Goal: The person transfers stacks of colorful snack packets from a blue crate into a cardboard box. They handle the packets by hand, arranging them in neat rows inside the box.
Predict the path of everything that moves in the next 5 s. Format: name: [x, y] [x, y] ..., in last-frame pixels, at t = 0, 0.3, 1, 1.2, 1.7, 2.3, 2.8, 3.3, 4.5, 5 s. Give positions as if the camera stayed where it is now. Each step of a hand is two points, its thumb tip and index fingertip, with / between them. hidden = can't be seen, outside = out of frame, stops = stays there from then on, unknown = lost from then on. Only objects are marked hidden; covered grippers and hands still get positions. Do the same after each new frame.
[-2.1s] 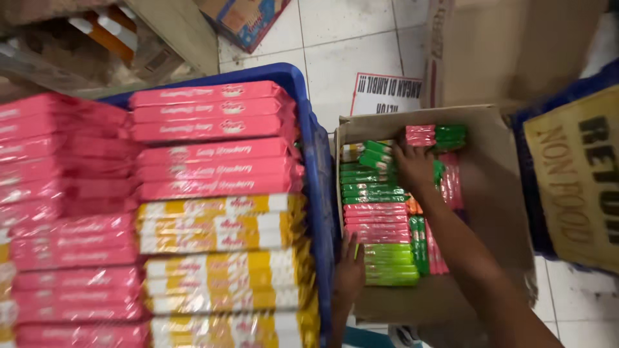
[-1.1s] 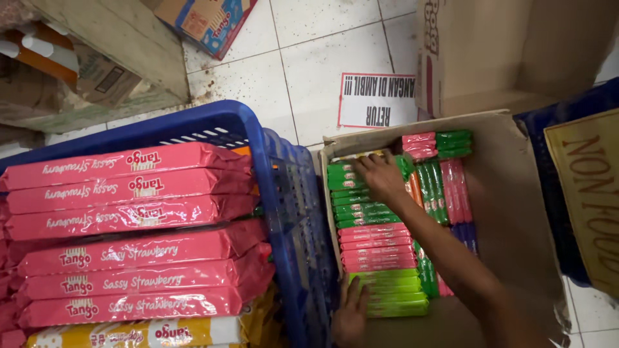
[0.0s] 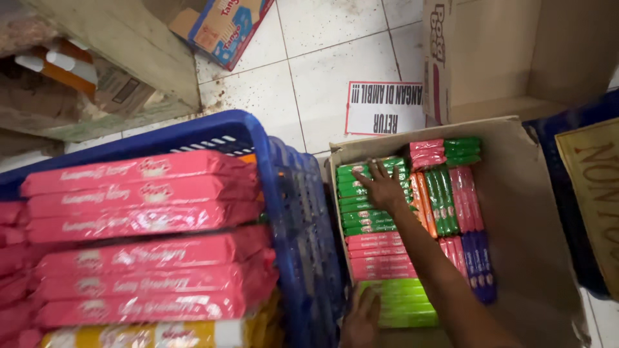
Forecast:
bunch of dark green wafer packets: [369, 172] [387, 186] stops
bunch of pink wafer packets: [12, 242] [12, 242] [12, 242] [12, 242] [12, 242] outside hidden outside [462, 273] [463, 275]
left hand: [379, 311]/[383, 297] [391, 311]/[393, 300] outside outside outside outside unknown
right hand: [367, 198]/[351, 172] [359, 243]/[360, 229] outside outside outside outside/[346, 324] outside outside [439, 281]/[476, 266] [440, 290]/[471, 271]

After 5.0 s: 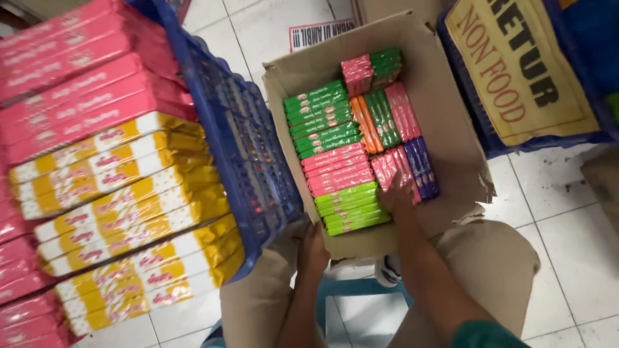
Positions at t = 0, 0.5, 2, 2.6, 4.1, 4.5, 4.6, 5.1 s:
bunch of pink wafer packets: outside outside outside outside [405, 149] [406, 170] [406, 169] [409, 174]
left hand: [324, 252]/[320, 224] [320, 251]/[324, 225] outside outside [315, 224]/[312, 224] [320, 245]/[317, 217] [320, 246]/[317, 218] [332, 232]/[322, 218]
right hand: [375, 188]/[400, 169] [351, 194]/[356, 183] [204, 239]/[171, 216] [171, 226]/[163, 185] [398, 167]/[409, 139] [388, 185]/[415, 157] [391, 184]/[415, 157] [397, 201]/[404, 180]

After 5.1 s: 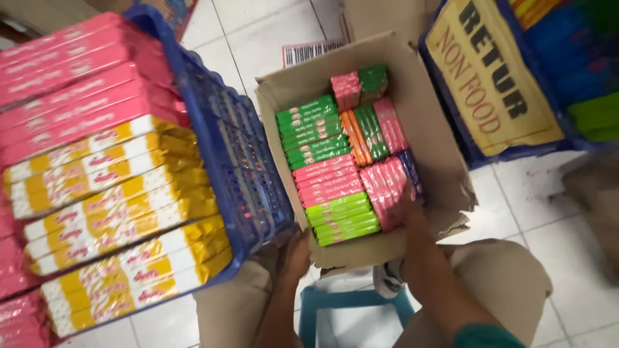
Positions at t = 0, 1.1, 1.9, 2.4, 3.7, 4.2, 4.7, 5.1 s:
bunch of yellow-white wafer packets: [135, 276] [135, 276] [142, 257] outside [414, 154] [411, 145] [411, 153] [412, 153]
left hand: [322, 245]/[312, 231] [207, 262]/[153, 217] [183, 267]/[154, 216] outside/[154, 279] [343, 245]/[327, 232] [342, 249]/[327, 235] stops
right hand: [387, 215]/[394, 194] [342, 293]/[338, 275] [369, 309]/[368, 292] [337, 334]/[354, 248] [402, 172]/[414, 152] [405, 168]/[410, 146] [404, 179]/[412, 160] [403, 183]/[414, 162]

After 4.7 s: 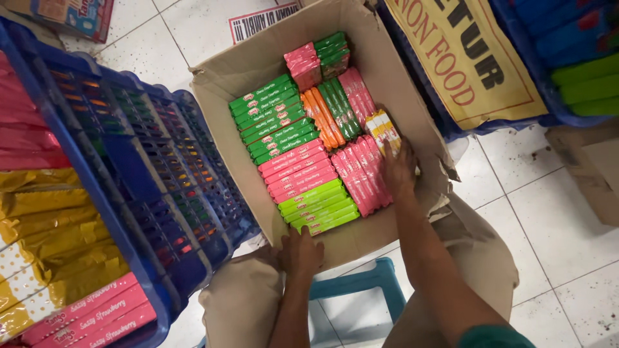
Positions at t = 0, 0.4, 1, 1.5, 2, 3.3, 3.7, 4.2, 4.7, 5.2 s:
bunch of yellow-white wafer packets: [384, 132] [386, 132] [389, 150] [391, 165] [391, 150] [389, 186] stops
bunch of yellow-white wafer packets: [53, 276] [53, 276] [53, 276] [53, 276] [53, 276] [53, 276] [53, 276] [16, 268] outside [379, 140]
left hand: [322, 249]/[306, 234] [323, 250]/[307, 235] [325, 252]/[312, 245] [325, 253]/[312, 246] [323, 257]/[312, 248] [293, 308]/[295, 299] [66, 283]/outside [80, 269]/[1, 246] outside [344, 206]/[320, 162]
right hand: [381, 161]/[386, 139] [380, 165]/[389, 141] [358, 137]/[368, 133] [366, 165]/[362, 128] [347, 161]/[362, 127] [335, 262]/[334, 240] [318, 317]/[314, 294] [330, 327]/[327, 304] outside/[343, 293] [367, 165]/[435, 100]

